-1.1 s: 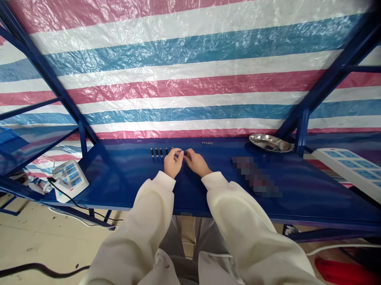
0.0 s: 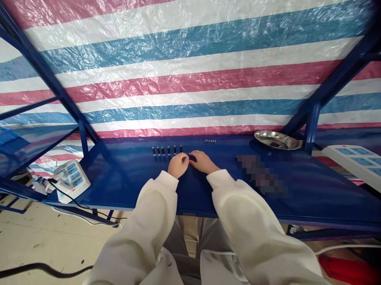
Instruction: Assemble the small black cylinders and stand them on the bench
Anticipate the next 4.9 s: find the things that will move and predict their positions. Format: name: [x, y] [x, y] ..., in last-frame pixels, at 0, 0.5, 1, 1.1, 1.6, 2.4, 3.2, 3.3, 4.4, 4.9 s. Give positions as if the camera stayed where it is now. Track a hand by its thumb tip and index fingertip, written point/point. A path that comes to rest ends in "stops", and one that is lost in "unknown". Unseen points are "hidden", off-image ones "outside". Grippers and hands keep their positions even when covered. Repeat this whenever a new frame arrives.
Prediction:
small black cylinder: [181, 149] [181, 149] [181, 149] [181, 149] [181, 149] hidden [190, 152] [190, 152] [183, 152] [186, 153]
left hand: [187, 158]/[189, 161] [187, 160]/[190, 163] [187, 160]/[190, 163] [187, 160]/[190, 163] [187, 160]/[190, 163] [183, 155]/[179, 140] [185, 152]/[186, 150] [186, 153]/[187, 151] [177, 147]/[178, 153] [182, 149]/[182, 153]
right hand: [189, 160]/[188, 155] [191, 164]/[188, 158] [191, 164]/[188, 158] [191, 164]/[188, 159] [217, 153]/[224, 144] [194, 157]/[190, 154] [196, 145]/[194, 155] [197, 144]/[195, 155] [188, 153]/[186, 152] [190, 151]/[188, 151]

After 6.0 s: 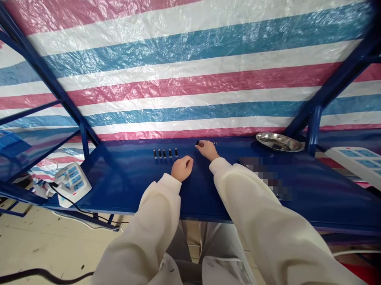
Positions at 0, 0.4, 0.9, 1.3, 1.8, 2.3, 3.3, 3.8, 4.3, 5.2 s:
small black cylinder: [176, 152] [176, 152] [176, 152] [176, 152] [183, 153] [191, 154] [190, 156] [190, 156] [189, 156] [186, 157]
left hand: [191, 161]/[193, 164] [194, 161]/[196, 165] [194, 161]/[196, 165] [189, 159]/[190, 158] [180, 157]/[177, 147] [189, 154]/[187, 152] [184, 151]/[186, 161] [185, 150]/[185, 162] [183, 150]/[183, 161] [183, 151]/[181, 161]
right hand: [197, 146]/[197, 147] [196, 147]/[197, 148] [198, 148]/[197, 148] [197, 149]/[198, 150] [197, 151]/[196, 156] [196, 147]/[195, 159] [195, 149]/[196, 160] [196, 149]/[196, 159] [195, 151]/[195, 156] [196, 154]/[194, 152]

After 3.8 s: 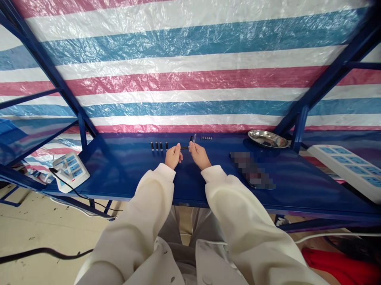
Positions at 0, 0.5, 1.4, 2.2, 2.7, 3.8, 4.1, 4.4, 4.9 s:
small black cylinder: [185, 148] [184, 148] [181, 149] [189, 147] [192, 141] stops
small black cylinder: [167, 145] [167, 145] [167, 145] [167, 145] [167, 145] [167, 145] [167, 147] [168, 148] [180, 147]
left hand: [180, 143]/[180, 155] [178, 143]/[178, 154] [179, 144]/[176, 153] [182, 148]/[180, 155] [185, 150]/[182, 157] [182, 149]/[182, 151] [175, 147]/[165, 137] [175, 148]/[166, 138] [179, 142]/[176, 153]
right hand: [191, 142]/[191, 152] [190, 144]/[189, 149] [191, 147]/[189, 146] [188, 151]/[189, 151] [193, 144]/[194, 146] [193, 145]/[195, 145] [196, 147]/[198, 144] [196, 146]/[196, 148] [186, 145]/[184, 150]

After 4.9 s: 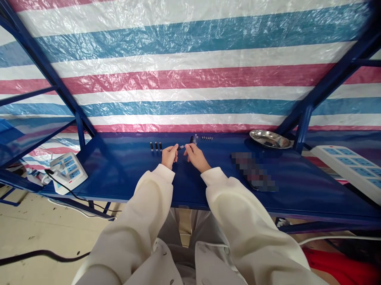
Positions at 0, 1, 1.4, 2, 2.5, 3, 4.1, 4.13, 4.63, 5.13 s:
small black cylinder: [180, 148] [184, 148] [185, 145] [185, 148] [183, 147] [181, 148] [191, 146] stops
left hand: [179, 142]/[176, 154] [181, 145]/[180, 154] [180, 143]/[179, 148] [180, 145]/[182, 151] [179, 144]/[178, 152] [176, 143]/[177, 150] [179, 148]/[181, 150] [179, 148]/[181, 150] [181, 150]/[184, 152] [182, 149]/[184, 152]
right hand: [186, 145]/[184, 150] [190, 141]/[190, 152] [193, 140]/[193, 150] [193, 141]/[192, 151] [188, 145]/[188, 148] [186, 151]/[185, 150] [191, 150]/[192, 152] [191, 150]/[192, 151] [192, 146]/[192, 147] [196, 147]/[196, 147]

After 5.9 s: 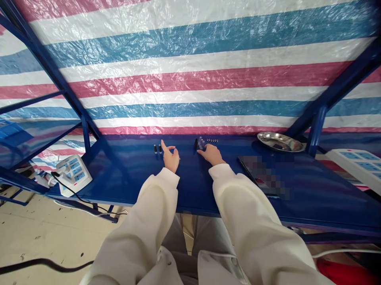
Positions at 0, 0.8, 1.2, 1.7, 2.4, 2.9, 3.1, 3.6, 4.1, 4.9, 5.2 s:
small black cylinder: [169, 150] [173, 150] [184, 154] [188, 152] [190, 151] [189, 152] [187, 152] [185, 152] [182, 151] [187, 152] [187, 156]
right hand: [199, 150]/[203, 149] [192, 150]/[191, 154] [189, 147]/[190, 158] [193, 146]/[195, 156] [196, 146]/[195, 155] [194, 146]/[195, 156] [192, 147]/[194, 157] [190, 151]/[191, 156] [191, 152]/[188, 151] [187, 155]/[186, 155] [184, 160]/[186, 160]

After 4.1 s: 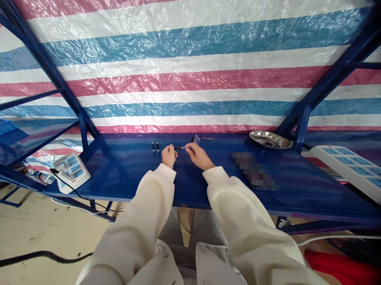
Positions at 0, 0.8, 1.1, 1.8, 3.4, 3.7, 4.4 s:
small black cylinder: [179, 148] [183, 149] [184, 153] [191, 145] stops
left hand: [173, 143]/[174, 152] [183, 147]/[179, 154] [181, 147]/[178, 155] [181, 148]/[180, 156] [176, 150]/[171, 142] unknown
right hand: [187, 149]/[184, 149] [183, 152]/[183, 152] [181, 157]/[182, 157] [190, 148]/[192, 150] [195, 150]/[195, 155] [190, 152]/[191, 157] [189, 153]/[190, 158]

